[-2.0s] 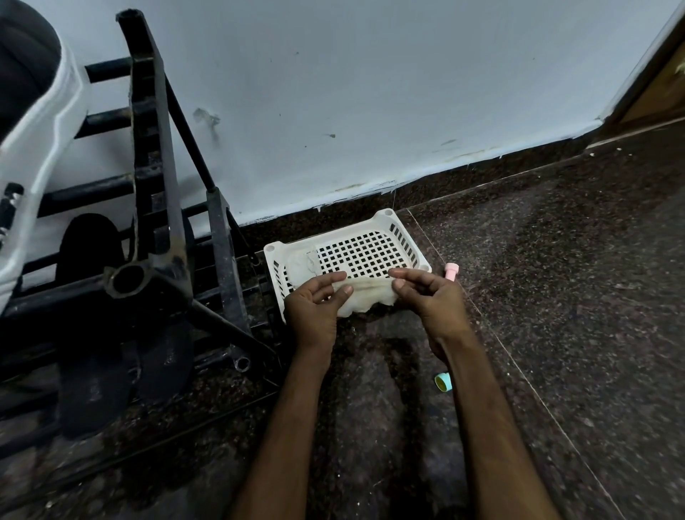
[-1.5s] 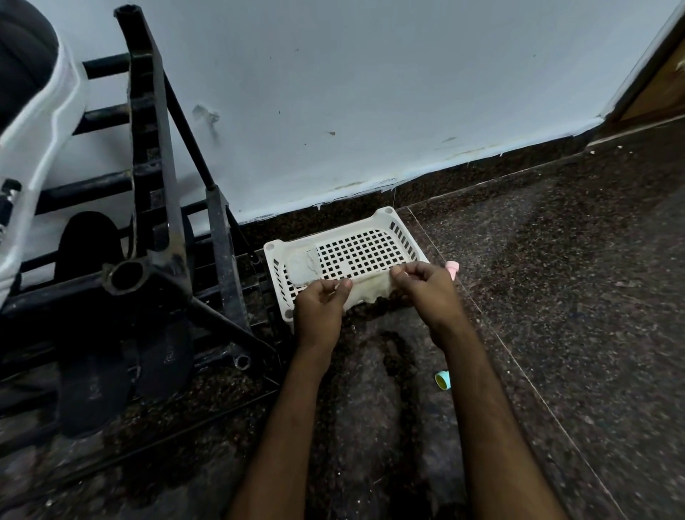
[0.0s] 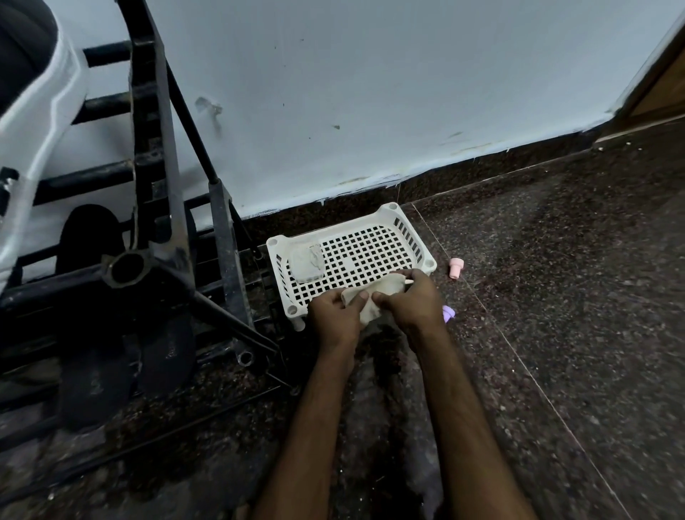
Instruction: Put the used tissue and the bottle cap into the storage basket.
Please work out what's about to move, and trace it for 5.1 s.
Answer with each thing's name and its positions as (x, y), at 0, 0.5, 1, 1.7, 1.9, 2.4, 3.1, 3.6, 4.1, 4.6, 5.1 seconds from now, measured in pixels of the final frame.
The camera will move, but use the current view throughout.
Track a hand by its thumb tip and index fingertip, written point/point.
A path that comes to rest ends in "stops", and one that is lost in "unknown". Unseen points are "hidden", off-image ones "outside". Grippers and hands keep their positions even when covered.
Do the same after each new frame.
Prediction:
white plastic basket: (351, 263) (351, 263) (351, 263) (351, 263) (351, 263) (351, 263) (351, 263) (362, 272) (360, 273) (372, 287) (400, 351)
used white tissue: (371, 295) (359, 294) (355, 288) (315, 239) (310, 235) (332, 281) (372, 366) stops
pink bottle cap: (456, 268) (456, 268) (456, 268) (456, 268) (456, 268) (456, 268) hidden hidden (442, 302) (468, 329) (506, 368)
purple bottle cap: (447, 313) (447, 313) (447, 313) (447, 313) (447, 313) (447, 313) (447, 313) (447, 313) (447, 324) (460, 345) (477, 376)
turquoise bottle cap: (452, 375) (452, 375) (452, 375) (452, 375) (452, 375) (452, 375) (452, 375) (452, 375) (452, 375) (458, 392) (466, 413)
left hand: (367, 293)/(358, 294) (355, 287)/(357, 291) (342, 280)/(343, 283) (307, 251)/(295, 247) (301, 246)/(289, 240) (297, 258)/(289, 244) (381, 294)/(374, 274) (376, 319)/(387, 293) (372, 323)/(388, 285) (380, 342)/(400, 304) (422, 413)/(429, 395)
right hand: (374, 295)/(395, 274) (373, 294)/(372, 283) (378, 286)/(375, 276) (327, 250)/(325, 247) (319, 250)/(319, 250) (310, 255)/(310, 244) (431, 257)/(438, 239) (451, 300)/(448, 277) (430, 317)/(442, 297) (420, 383)/(425, 367) (484, 342)/(476, 343)

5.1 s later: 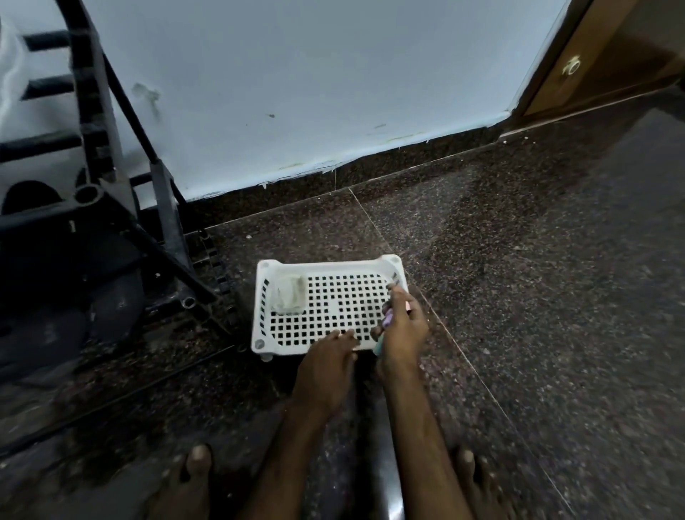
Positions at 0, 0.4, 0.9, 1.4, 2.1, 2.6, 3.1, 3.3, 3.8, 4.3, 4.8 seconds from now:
white plastic basket: (332, 307) (345, 325) stops
pink bottle cap: (408, 307) (373, 311) (339, 303) (337, 301) (334, 298) (335, 300) (335, 300) (335, 300) (335, 300) (336, 299) (320, 288)
purple bottle cap: (389, 317) (353, 328) hidden hidden hidden (355, 339) (355, 339) (355, 339) (373, 306) (369, 305) (366, 304)
turquoise bottle cap: (379, 345) (352, 341) (353, 347) (354, 354) (354, 354) (354, 354) (354, 354) (354, 354) (350, 343) (336, 331) (336, 336)
left hand: (351, 355)/(357, 343) (345, 321)/(353, 337) (290, 308)/(267, 292) (291, 316)/(263, 297) (320, 331)/(277, 295) (329, 304)/(328, 287) (316, 316)/(315, 304) (330, 323)/(329, 318) (347, 332)/(340, 341) (341, 330)/(333, 342) (336, 343)/(332, 336)
right hand: (394, 291)/(389, 293) (365, 297)/(355, 301) (336, 304)/(335, 294) (319, 306)/(318, 301) (329, 306)/(337, 288) (361, 316)/(367, 306) (344, 311)/(349, 292) (366, 349)/(354, 326) (372, 312)/(375, 301) (332, 301)/(338, 292) (324, 293)/(321, 284)

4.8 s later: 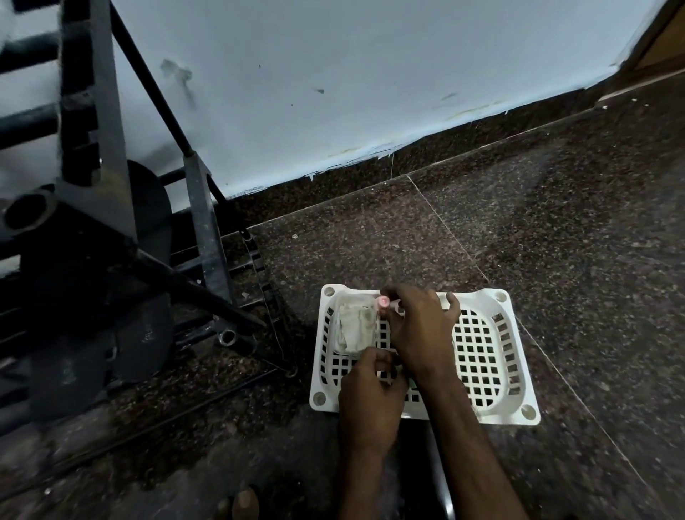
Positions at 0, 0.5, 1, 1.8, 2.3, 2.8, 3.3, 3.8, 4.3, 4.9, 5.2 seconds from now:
purple bottle cap: (445, 325) (441, 325) (416, 315) (403, 306) stops
turquoise bottle cap: (410, 368) (410, 374) (410, 373) (409, 373) (410, 376) (409, 353) (421, 320) (398, 322) stops
left hand: (405, 372)/(400, 363) (411, 370)/(400, 365) (411, 369)/(402, 364) (411, 370)/(402, 365) (411, 369)/(401, 363) (401, 349)/(394, 346) (396, 326)/(398, 327) (359, 314)/(365, 319) (357, 321)/(363, 323) (359, 333)/(359, 318) (403, 382)/(397, 376)
right hand: (386, 306)/(383, 296) (426, 324)/(435, 298) (413, 323)/(416, 310) (389, 318)/(397, 282) (382, 312)/(380, 291) (426, 304)/(430, 283) (415, 326)/(422, 311) (397, 331)/(405, 313) (389, 330)/(421, 296) (453, 348)/(463, 335) (434, 398)/(439, 393)

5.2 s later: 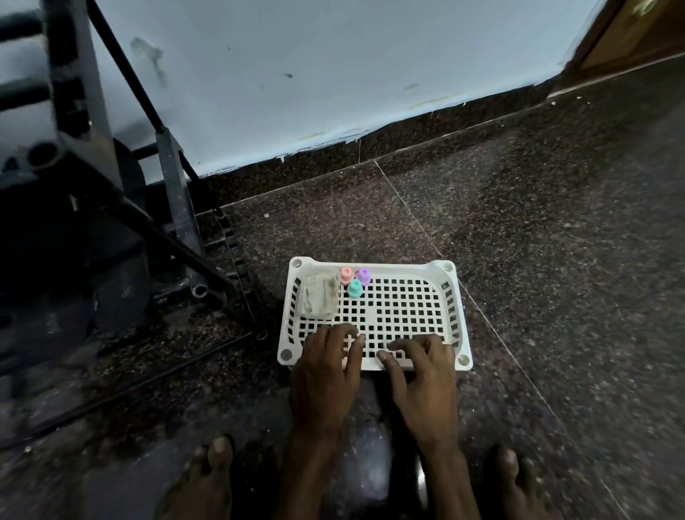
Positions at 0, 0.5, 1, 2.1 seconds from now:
white plastic basket: (374, 314) (373, 306) (333, 241) (295, 202)
left hand: (359, 337)/(355, 334) (365, 369)/(362, 354) (328, 293)/(330, 285) (295, 239)/(295, 237)
right hand: (385, 351)/(392, 348) (396, 365)/(387, 349) (358, 288)/(354, 277) (315, 257)/(320, 224)

